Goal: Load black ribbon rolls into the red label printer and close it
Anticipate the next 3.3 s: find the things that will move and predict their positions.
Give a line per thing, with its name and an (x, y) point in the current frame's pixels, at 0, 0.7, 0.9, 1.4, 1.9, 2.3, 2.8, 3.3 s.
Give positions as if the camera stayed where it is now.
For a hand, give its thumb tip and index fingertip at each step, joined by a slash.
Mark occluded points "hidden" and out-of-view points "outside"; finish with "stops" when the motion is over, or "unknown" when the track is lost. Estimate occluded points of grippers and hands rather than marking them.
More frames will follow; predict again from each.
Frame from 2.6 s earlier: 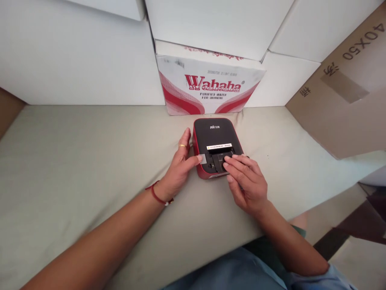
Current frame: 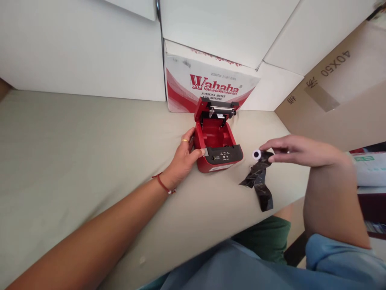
black ribbon roll: (259, 164) (214, 139) (214, 141) (216, 145) stops
left hand: (203, 151)/(198, 127) (203, 151)/(198, 126) (203, 151)/(197, 126) (203, 150)/(198, 126) (210, 160)/(220, 150) (216, 166)/(228, 161) (216, 166)/(227, 160) (212, 164)/(225, 149)
right hand: (263, 158)/(252, 154) (215, 133)/(212, 134) (213, 135)/(209, 129) (229, 168)/(220, 153) (230, 174)/(224, 155) (246, 110)/(243, 89) (230, 139)/(221, 135) (232, 144)/(220, 143)

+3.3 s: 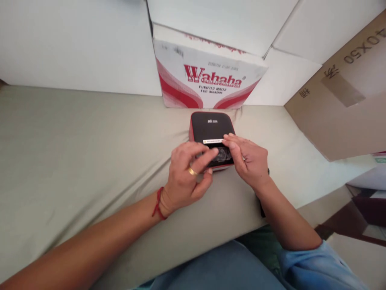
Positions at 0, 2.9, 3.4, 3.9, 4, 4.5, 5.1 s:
black ribbon roll: (263, 209) (263, 186) (229, 148) (217, 137) (217, 138) (212, 144) (212, 144)
right hand: (230, 144)/(217, 143) (263, 178)/(255, 171) (229, 135)/(219, 125) (215, 132)/(207, 125) (213, 131)/(204, 125) (224, 170)/(212, 154) (223, 179)/(211, 159)

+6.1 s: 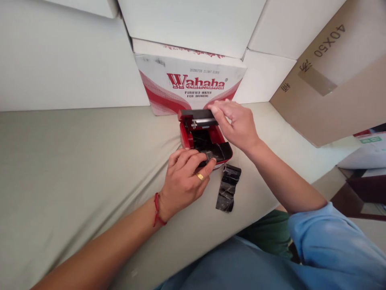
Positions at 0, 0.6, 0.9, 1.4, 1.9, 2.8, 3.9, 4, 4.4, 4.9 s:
black ribbon roll: (204, 144) (204, 144) (204, 144) (204, 144) (204, 144) (251, 153) (249, 184) stops
black ribbon roll: (228, 187) (228, 187) (228, 187) (228, 187) (228, 187) (228, 187) (232, 156) (217, 147) (201, 139) (201, 149)
left hand: (206, 168)/(218, 164) (200, 166)/(208, 151) (191, 153)/(177, 125) (194, 153)/(183, 127) stops
right hand: (211, 109)/(202, 114) (219, 145)/(208, 143) (220, 155)/(209, 152) (220, 169)/(208, 163) (210, 132)/(203, 135) (247, 137)/(249, 135) (242, 149)/(233, 141) (226, 135)/(217, 127) (206, 133)/(202, 129) (215, 162)/(203, 155)

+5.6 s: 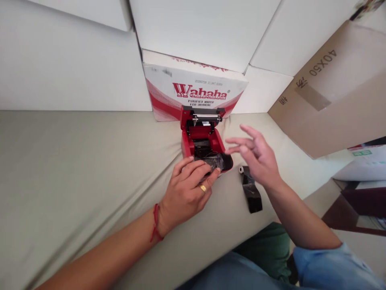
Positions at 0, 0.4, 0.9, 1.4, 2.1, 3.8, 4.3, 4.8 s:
red label printer with black lid: (203, 143) (203, 142) (204, 145) (204, 151) (207, 152) hidden (204, 147) (204, 147)
black ribbon roll: (250, 188) (250, 188) (250, 188) (250, 188) (250, 188) (250, 188) (256, 189) (243, 162)
black ribbon roll: (203, 151) (203, 151) (203, 151) (203, 151) (203, 151) (226, 206) (229, 204) (229, 204)
left hand: (208, 178)/(220, 172) (206, 177)/(225, 173) (206, 178)/(226, 172) (185, 156)/(198, 154) (194, 159)/(181, 132) unknown
right hand: (240, 148)/(238, 122) (207, 119)/(200, 108) (214, 159)/(207, 153) (215, 160)/(206, 154) (225, 181)/(209, 172) (227, 192)/(223, 187) (245, 174)/(237, 168) (239, 155)/(227, 152)

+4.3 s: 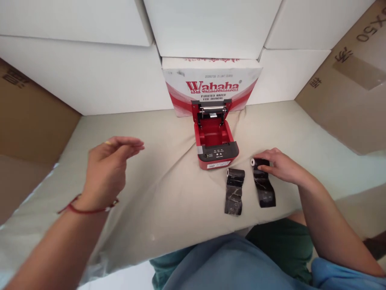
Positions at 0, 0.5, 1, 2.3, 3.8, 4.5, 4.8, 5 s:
black ribbon roll: (263, 180) (228, 143) (207, 139) (209, 132) (210, 137) (213, 137) stops
left hand: (143, 145)/(142, 144) (197, 175)/(200, 161) (195, 225)/(203, 200) (202, 142)/(205, 137) (216, 156)/(221, 153) (212, 162)/(219, 158) stops
right hand: (256, 165)/(250, 160) (240, 143)/(231, 141) (214, 133)/(208, 131) (219, 132)/(210, 136) (219, 130)/(217, 136) (228, 162)/(215, 154) (230, 158)/(219, 147) (236, 104)/(227, 87)

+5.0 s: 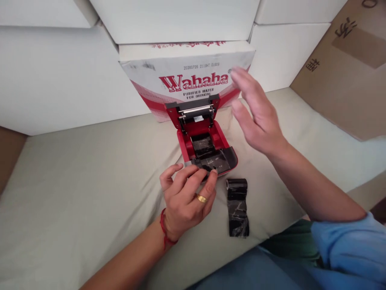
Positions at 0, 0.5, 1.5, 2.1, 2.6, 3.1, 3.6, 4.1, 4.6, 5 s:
red label printer with black lid: (202, 140) (202, 146) (204, 149) (201, 143) (205, 149) stops
black ribbon roll: (205, 151) (207, 162) (207, 166) (207, 166) (208, 150) (242, 153) (256, 192) stops
black ribbon roll: (238, 205) (238, 205) (238, 205) (238, 205) (238, 205) (238, 205) (236, 207) (214, 174) (201, 149) (189, 162)
left hand: (207, 178)/(217, 175) (207, 179)/(218, 176) (189, 164)/(171, 128) (192, 163)/(177, 132) (194, 163)/(181, 130) (193, 162)/(183, 130) stops
right hand: (229, 104)/(214, 80) (219, 143)/(207, 141) (225, 181)/(215, 173) (225, 177)/(214, 174) (208, 140)/(203, 138) (249, 142)/(240, 134) (240, 178)/(235, 179) (227, 156)/(216, 147) (205, 138)/(201, 135) (200, 150)/(193, 149)

